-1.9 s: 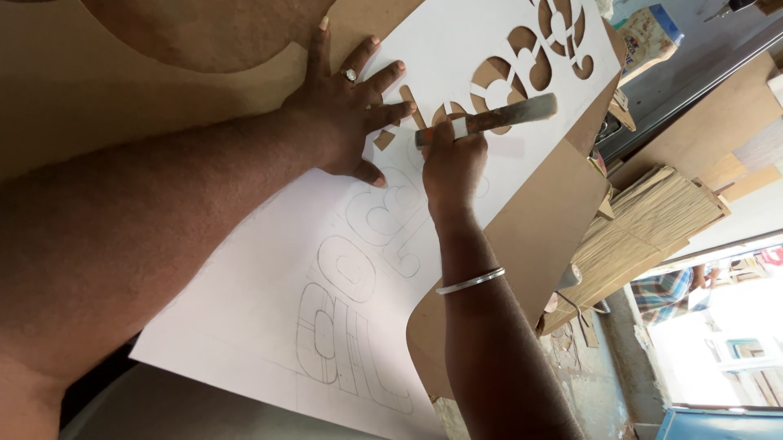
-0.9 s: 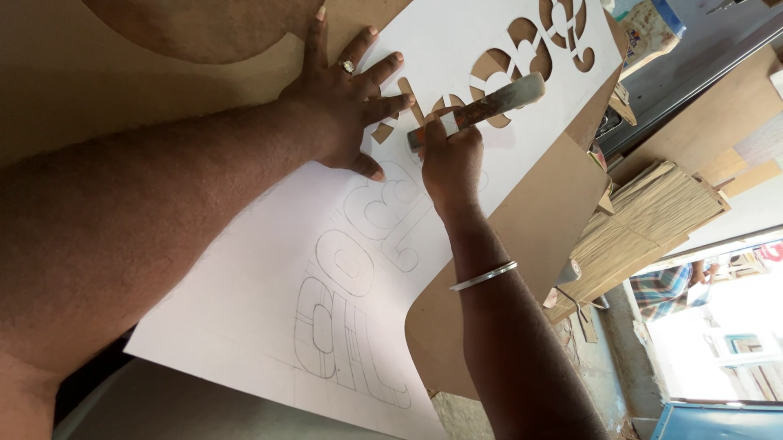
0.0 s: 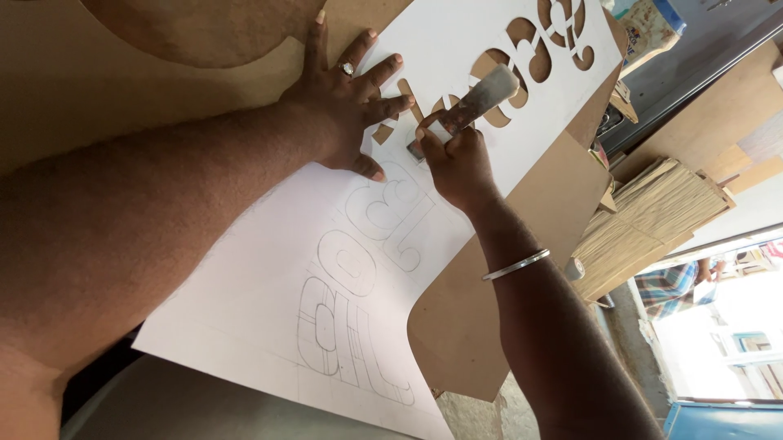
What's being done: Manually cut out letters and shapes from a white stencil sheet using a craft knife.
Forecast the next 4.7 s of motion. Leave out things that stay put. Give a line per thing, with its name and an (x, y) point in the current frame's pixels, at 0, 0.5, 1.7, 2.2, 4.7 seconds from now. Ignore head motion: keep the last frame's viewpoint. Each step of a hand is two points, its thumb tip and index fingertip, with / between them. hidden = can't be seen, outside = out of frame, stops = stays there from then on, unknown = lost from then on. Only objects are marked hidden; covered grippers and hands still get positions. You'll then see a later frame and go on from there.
white paper stencil sheet: (395, 196) (395, 196) (400, 196) (402, 193) (354, 143)
flat metal craft knife with white tape: (464, 112) (456, 120) (497, 143) (508, 158) (418, 233)
left hand: (379, 182)/(407, 99) (378, 181)/(407, 99) (390, 177)/(426, 135) (418, 156)/(418, 149) (367, 70)/(413, 46)
right hand: (421, 133)/(421, 133) (422, 144)/(423, 145) (448, 141)/(444, 141) (470, 145)/(462, 145) (386, 208)/(386, 197)

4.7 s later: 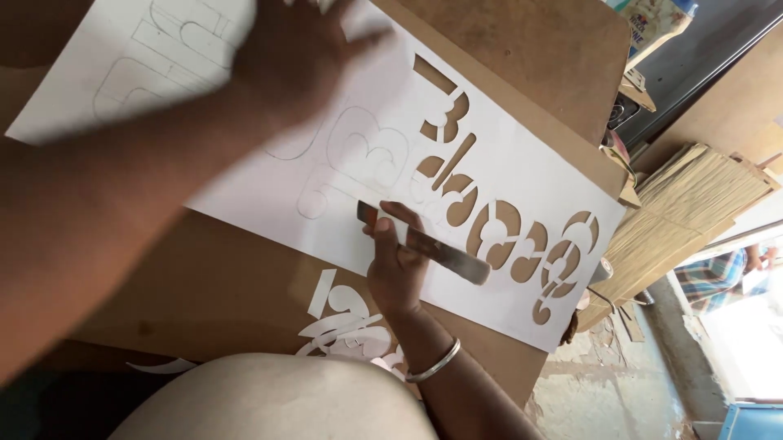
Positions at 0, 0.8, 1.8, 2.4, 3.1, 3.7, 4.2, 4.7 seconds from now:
white paper stencil sheet: (349, 159) (350, 173) stops
flat metal craft knife with white tape: (422, 243) (482, 176) (479, 158) (473, 161) (466, 167) (463, 171) (473, 178) (493, 181)
left hand: (355, 86)/(398, 57) (391, 195)/(395, 145) stops
right hand: (387, 221)/(387, 209) (440, 169)/(433, 170) (433, 164)/(427, 173) (427, 172)/(426, 177) (424, 182)/(424, 181) (423, 191)/(424, 185) (431, 195)/(430, 192) (447, 178)/(443, 181)

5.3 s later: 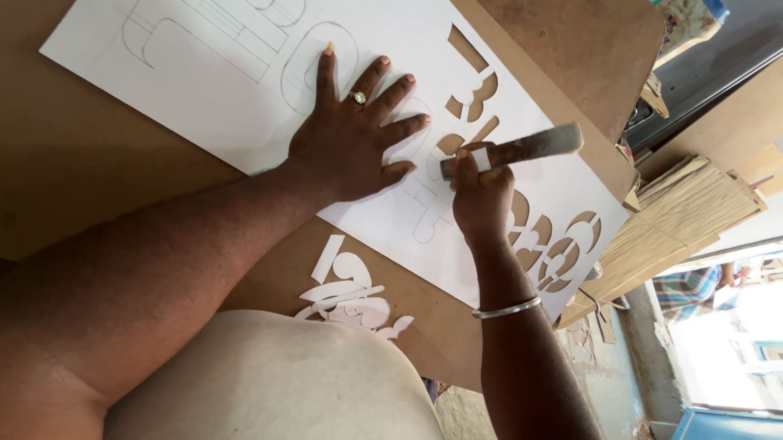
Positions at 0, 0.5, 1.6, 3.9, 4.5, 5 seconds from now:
white paper stencil sheet: (371, 142) (371, 140) (374, 140) (414, 187) (429, 181) (429, 185)
flat metal craft knife with white tape: (509, 153) (505, 150) (505, 162) (526, 141) (547, 134) (516, 147)
left hand: (409, 169)/(421, 118) (411, 168)/(423, 117) (411, 168)/(422, 115) (162, 322)/(277, 178) (423, 199)/(444, 157) (422, 199)/(440, 158)
right hand: (463, 152)/(456, 159) (458, 155)/(455, 161) (458, 172)/(457, 170) (525, 135)/(554, 103) (535, 129)/(543, 108) (469, 149)/(469, 148)

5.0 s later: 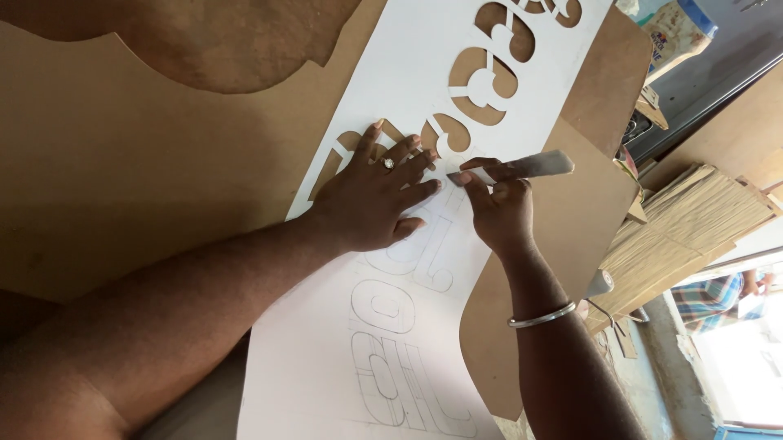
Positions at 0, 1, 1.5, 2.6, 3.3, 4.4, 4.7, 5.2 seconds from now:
flat metal craft knife with white tape: (509, 170) (505, 170) (492, 171) (501, 151) (507, 159) (513, 176) (516, 187) (518, 217)
left hand: (418, 225)/(434, 183) (419, 223)/(434, 182) (419, 226)/(436, 183) (422, 226)/(436, 182) (421, 225)/(435, 183) (421, 225)/(433, 184) (421, 224)/(433, 181) (438, 184)/(426, 184)
right hand: (463, 173)/(462, 172) (460, 177)/(461, 177) (459, 176)/(456, 173) (459, 170)/(461, 171) (463, 172)/(465, 173) (467, 180)/(465, 184) (471, 185)/(464, 185) (478, 195)/(472, 193)

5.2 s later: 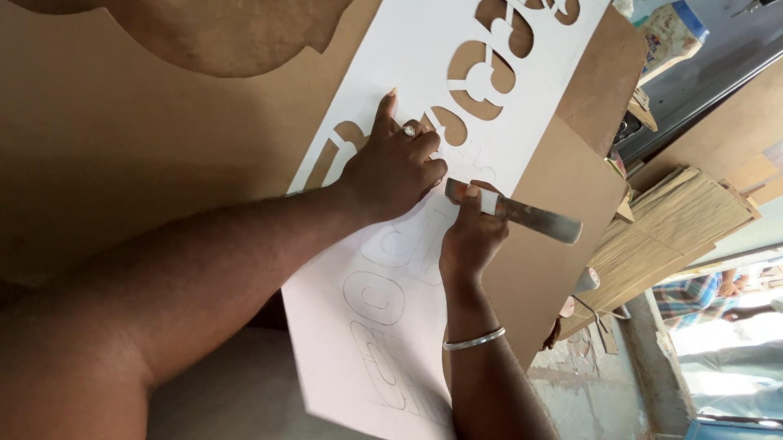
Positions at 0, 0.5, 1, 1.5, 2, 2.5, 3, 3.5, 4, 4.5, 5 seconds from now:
white paper stencil sheet: (422, 208) (425, 207) (416, 200) (425, 201) (438, 136) (436, 141) (435, 138) (437, 130) stops
flat metal craft knife with white tape: (511, 210) (515, 221) (514, 202) (540, 168) (567, 130) (539, 144) (534, 143) (544, 144) (537, 130) (538, 135) (539, 140)
left hand: (433, 175)/(421, 175) (440, 205)/(425, 203) (406, 213)/(418, 179) (434, 190)/(440, 141) (443, 164)/(452, 123) (445, 156)/(453, 117) (444, 155)/(451, 122) stops
right hand: (472, 187)/(466, 185) (479, 195)/(476, 189) (475, 183)/(475, 177) (502, 147)/(501, 140) (523, 109)/(519, 103) (499, 130)/(490, 142) (493, 132)/(489, 141) (492, 133)/(487, 139) (484, 126)/(482, 132) (484, 128)/(482, 135) (485, 131)/(480, 139)

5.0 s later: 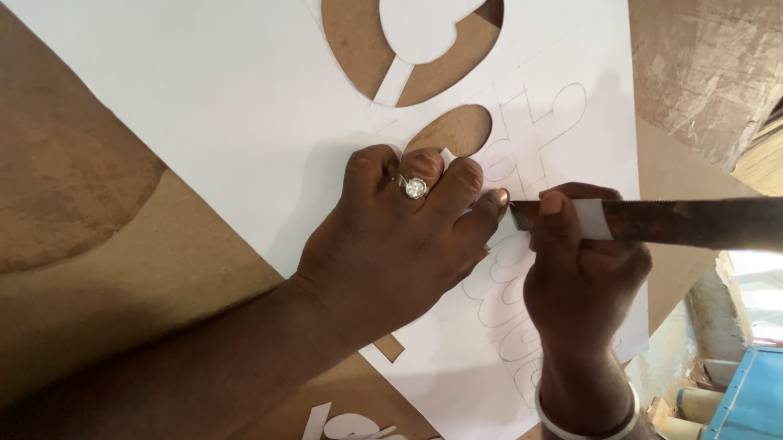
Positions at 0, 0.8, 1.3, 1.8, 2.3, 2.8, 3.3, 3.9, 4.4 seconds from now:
white paper stencil sheet: (467, 205) (467, 204) (463, 189) (470, 187) (477, 144) (471, 136) stops
flat metal craft knife with white tape: (658, 222) (658, 275) (648, 309) (674, 291) (710, 195) (697, 135) (702, 110) (695, 121) (688, 129)
left hand: (478, 242)/(486, 190) (479, 244)/(488, 190) (475, 254)/(491, 188) (481, 302)/(486, 214) (487, 230)/(506, 141) (484, 224)/(495, 135) (481, 227)/(486, 137) (481, 222)/(488, 137) (484, 220)/(492, 133)
right hand: (551, 195)/(541, 203) (568, 219)/(555, 221) (574, 250)/(584, 244) (618, 227)/(631, 215) (633, 156)/(611, 158) (599, 100)/(581, 108) (598, 89)/(580, 101) (580, 97)/(567, 111) (570, 108)/(554, 123)

